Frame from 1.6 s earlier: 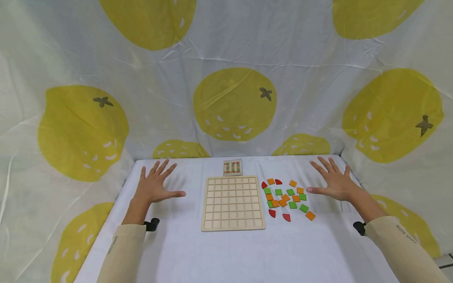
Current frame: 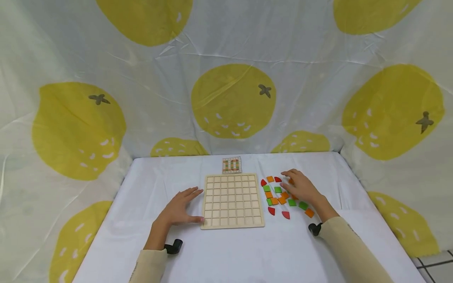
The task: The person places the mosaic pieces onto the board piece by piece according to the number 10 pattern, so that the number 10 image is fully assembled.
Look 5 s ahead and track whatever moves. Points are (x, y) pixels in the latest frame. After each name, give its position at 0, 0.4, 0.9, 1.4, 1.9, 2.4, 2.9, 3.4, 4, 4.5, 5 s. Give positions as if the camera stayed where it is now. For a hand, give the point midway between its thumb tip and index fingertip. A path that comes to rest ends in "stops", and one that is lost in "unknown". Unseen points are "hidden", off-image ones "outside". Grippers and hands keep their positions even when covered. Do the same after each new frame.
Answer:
red quarter-circle tile: (277, 179) (277, 179) (277, 179) (275, 179) (260, 180) (249, 182) (245, 182) stops
right hand: (277, 180) (274, 181) (271, 181) (268, 182) (254, 183) (242, 184) (239, 184) (239, 184) (260, 179) (284, 181) (290, 183)

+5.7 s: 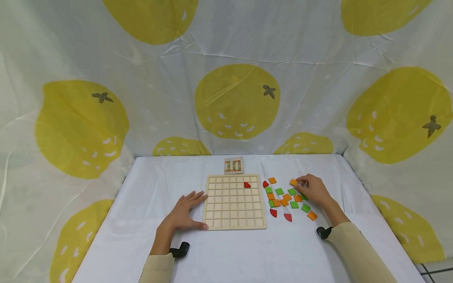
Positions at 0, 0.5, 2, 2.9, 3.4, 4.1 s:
orange square tile: (293, 182) (284, 180) (240, 185) stops
right hand: (291, 185) (281, 182) (237, 185) (237, 185) (254, 184) (263, 185)

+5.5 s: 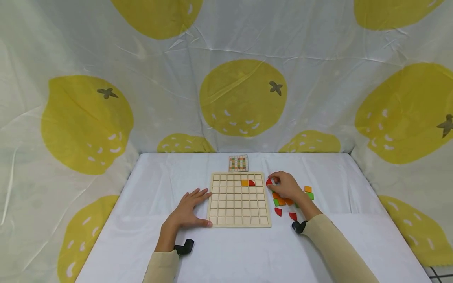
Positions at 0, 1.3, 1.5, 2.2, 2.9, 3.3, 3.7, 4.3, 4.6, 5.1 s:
red quarter-circle tile: (269, 182) (253, 178) (247, 177) (238, 183) stops
right hand: (264, 183) (248, 178) (243, 179) (232, 183) (233, 183) (242, 182) (263, 182) (291, 188) (302, 194) (309, 199)

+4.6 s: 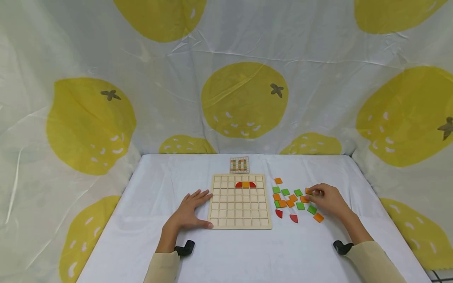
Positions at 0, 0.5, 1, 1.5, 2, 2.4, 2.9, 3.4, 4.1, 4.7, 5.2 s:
green square tile: (311, 198) (311, 198) (310, 198) (308, 190) (290, 185) (275, 185) (259, 188) (253, 190) stops
right hand: (302, 196) (310, 201) (308, 199) (305, 193) (287, 188) (271, 188) (256, 191) (250, 192) (250, 193) (267, 190) (291, 194)

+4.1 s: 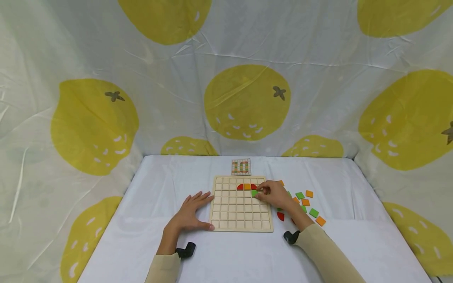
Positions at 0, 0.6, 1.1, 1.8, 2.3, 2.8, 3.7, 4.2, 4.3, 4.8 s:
green square tile: (314, 213) (314, 213) (314, 213) (314, 212) (314, 212) (309, 206) (269, 191) (251, 192) (248, 192) (241, 193)
right hand: (252, 195) (269, 192) (293, 197) (311, 212) (311, 216) (306, 209) (265, 194) (246, 195) (243, 195) (236, 194)

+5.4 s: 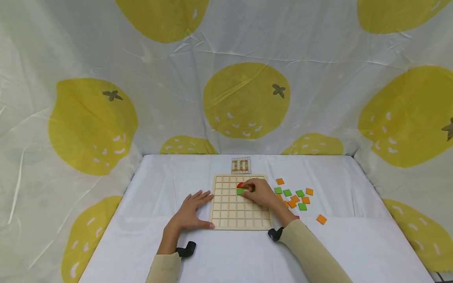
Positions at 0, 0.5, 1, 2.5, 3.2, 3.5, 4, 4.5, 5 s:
orange square tile: (309, 191) (309, 191) hidden (310, 192) (294, 187) (280, 189) (264, 194) (256, 197) (255, 198)
right hand: (237, 191) (252, 191) (282, 190) (304, 193) (287, 189) (274, 191) (256, 195) (249, 199) (248, 200)

